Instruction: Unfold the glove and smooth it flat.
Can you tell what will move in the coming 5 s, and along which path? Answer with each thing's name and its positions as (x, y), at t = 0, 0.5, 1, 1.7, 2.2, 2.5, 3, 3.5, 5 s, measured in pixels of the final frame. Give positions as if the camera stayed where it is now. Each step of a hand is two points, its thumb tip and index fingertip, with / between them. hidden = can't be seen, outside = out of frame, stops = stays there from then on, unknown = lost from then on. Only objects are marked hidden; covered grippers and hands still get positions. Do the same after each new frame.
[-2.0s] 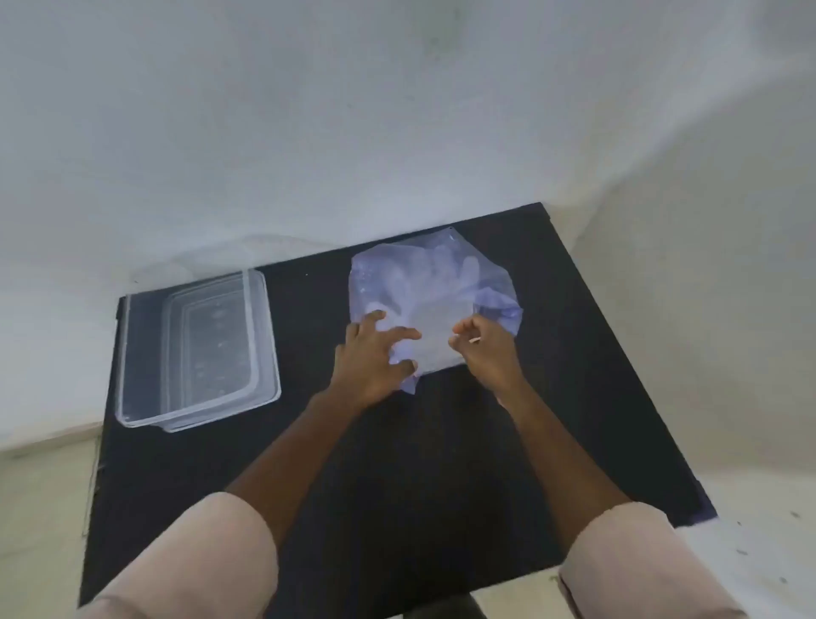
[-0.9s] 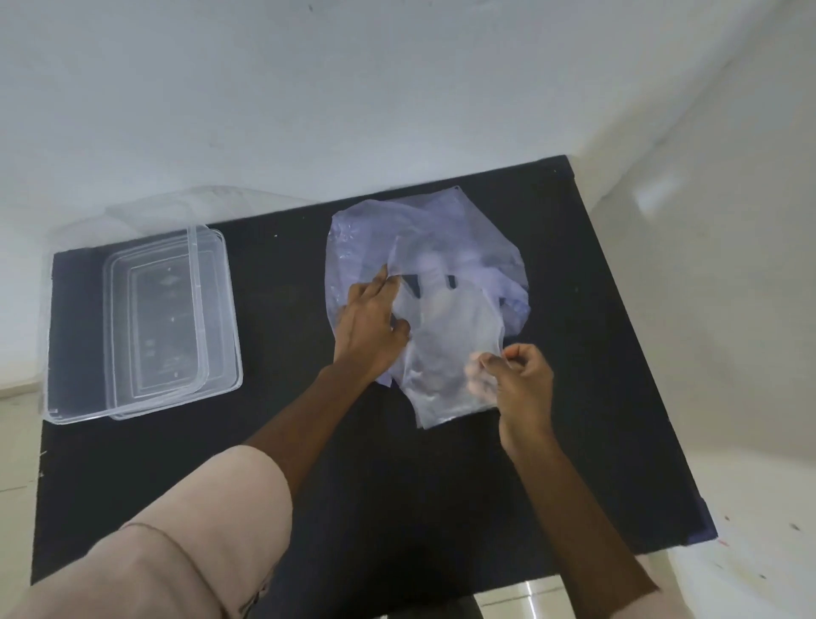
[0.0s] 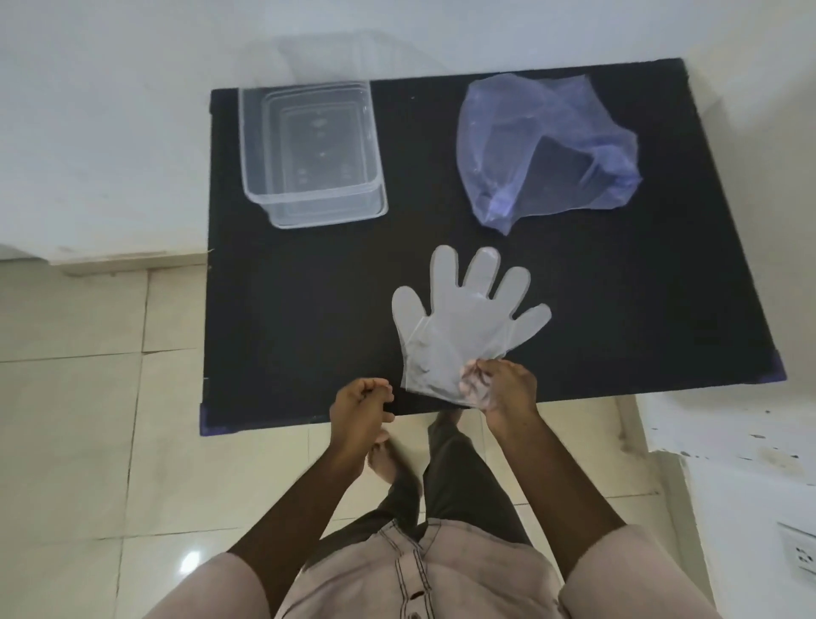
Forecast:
transparent plastic glove: (464, 328) (451, 319) (457, 315) (459, 310) (465, 323) (467, 321) (465, 317) (444, 349) (570, 216)
left hand: (382, 390)/(389, 386) (387, 374)/(404, 387) (395, 376)/(406, 381) (426, 360)/(461, 380) (420, 364)/(424, 363) (394, 350)/(422, 359) (403, 355)/(422, 363) (415, 381)/(399, 357) (543, 189)/(532, 136)
right hand: (472, 369)/(472, 367) (461, 352)/(458, 350) (472, 347)/(469, 344) (473, 342)/(469, 335) (486, 343)/(507, 329) (415, 389)/(435, 371) (434, 360)/(434, 368) (463, 334)/(468, 345) (533, 130)/(541, 147)

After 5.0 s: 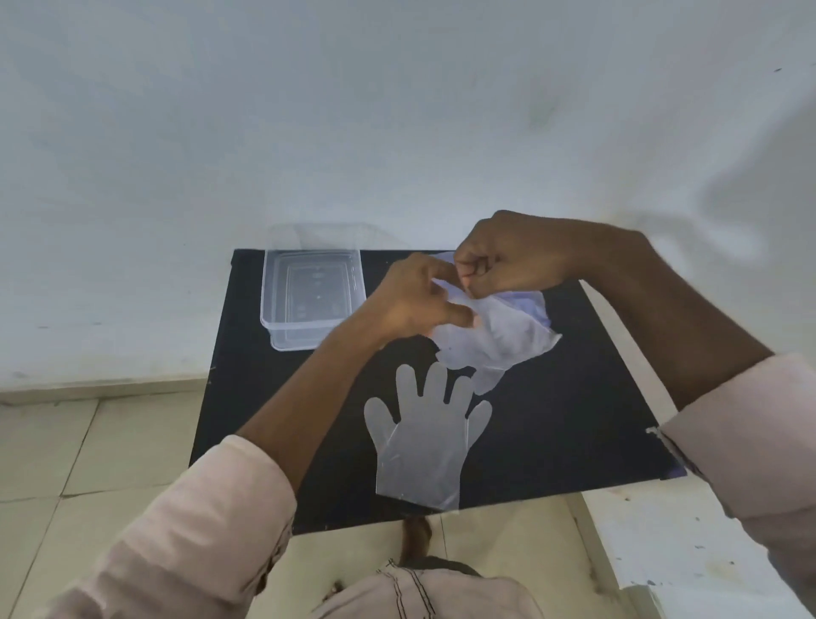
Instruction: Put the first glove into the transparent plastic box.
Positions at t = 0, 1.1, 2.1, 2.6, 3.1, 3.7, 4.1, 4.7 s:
transparent plastic glove: (495, 332) (447, 308) (436, 289) (358, 252) (318, 211) (308, 224) (312, 259) (313, 282)
left hand: (479, 317)/(470, 291) (379, 269)/(380, 273) (394, 235)/(393, 244) (317, 192)/(322, 206) (279, 170)/(287, 175) (283, 236)/(285, 252) (289, 274)/(290, 281) (293, 305)/(286, 316)
right hand: (470, 289)/(475, 297) (460, 246)/(459, 253) (456, 225)/(452, 231) (380, 188)/(375, 200) (349, 172)/(335, 176) (333, 234)/(331, 245) (330, 267)/(330, 274) (344, 309)/(335, 317)

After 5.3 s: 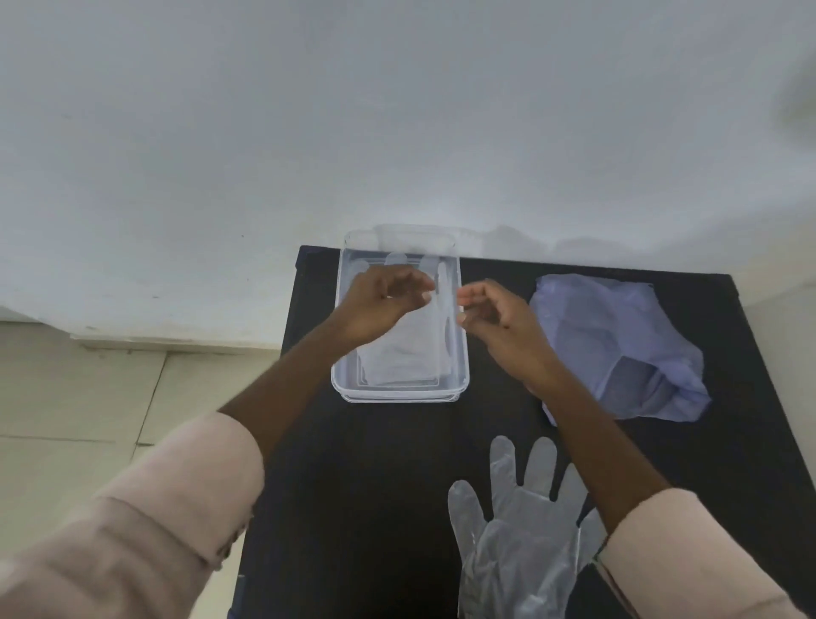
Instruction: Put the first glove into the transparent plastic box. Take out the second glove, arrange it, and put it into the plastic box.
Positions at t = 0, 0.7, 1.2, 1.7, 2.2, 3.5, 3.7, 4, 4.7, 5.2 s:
transparent plastic glove: (525, 536) (525, 536) (518, 531) (531, 549) (537, 554) (524, 454) (476, 388) (422, 291) (402, 235) (404, 308)
left hand: (431, 300)/(439, 295) (548, 524)/(554, 512) (488, 592)/(493, 581) outside/(470, 601) outside/(500, 585) (512, 426)/(518, 438) (444, 337)/(458, 354) (373, 223)/(390, 232) (353, 245)/(367, 260) (371, 343)/(368, 346)
right hand: (463, 315)/(459, 300) (580, 534)/(574, 527) outside outside (604, 614)/(601, 606) (618, 436)/(604, 465) (550, 343)/(543, 372) (473, 228)/(466, 237) (438, 244)/(436, 267) (438, 336)/(438, 338)

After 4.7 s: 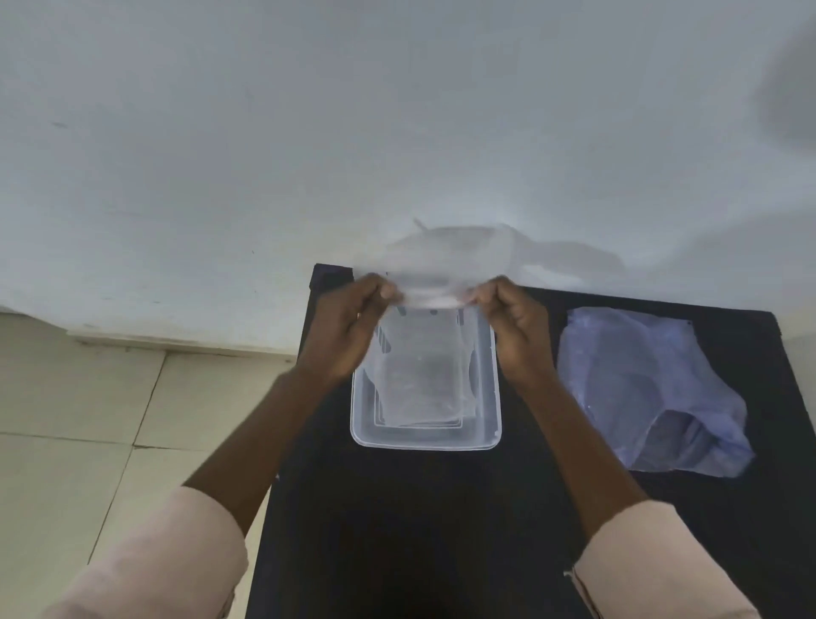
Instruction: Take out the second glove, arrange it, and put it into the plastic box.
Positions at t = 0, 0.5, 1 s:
transparent plastic glove: (433, 265) (428, 339) (427, 361)
left hand: (386, 288)/(398, 302) (395, 386)/(390, 386) (402, 416)/(389, 386)
right hand: (482, 291)/(475, 313) (468, 379)/(467, 381) (466, 406)/(464, 386)

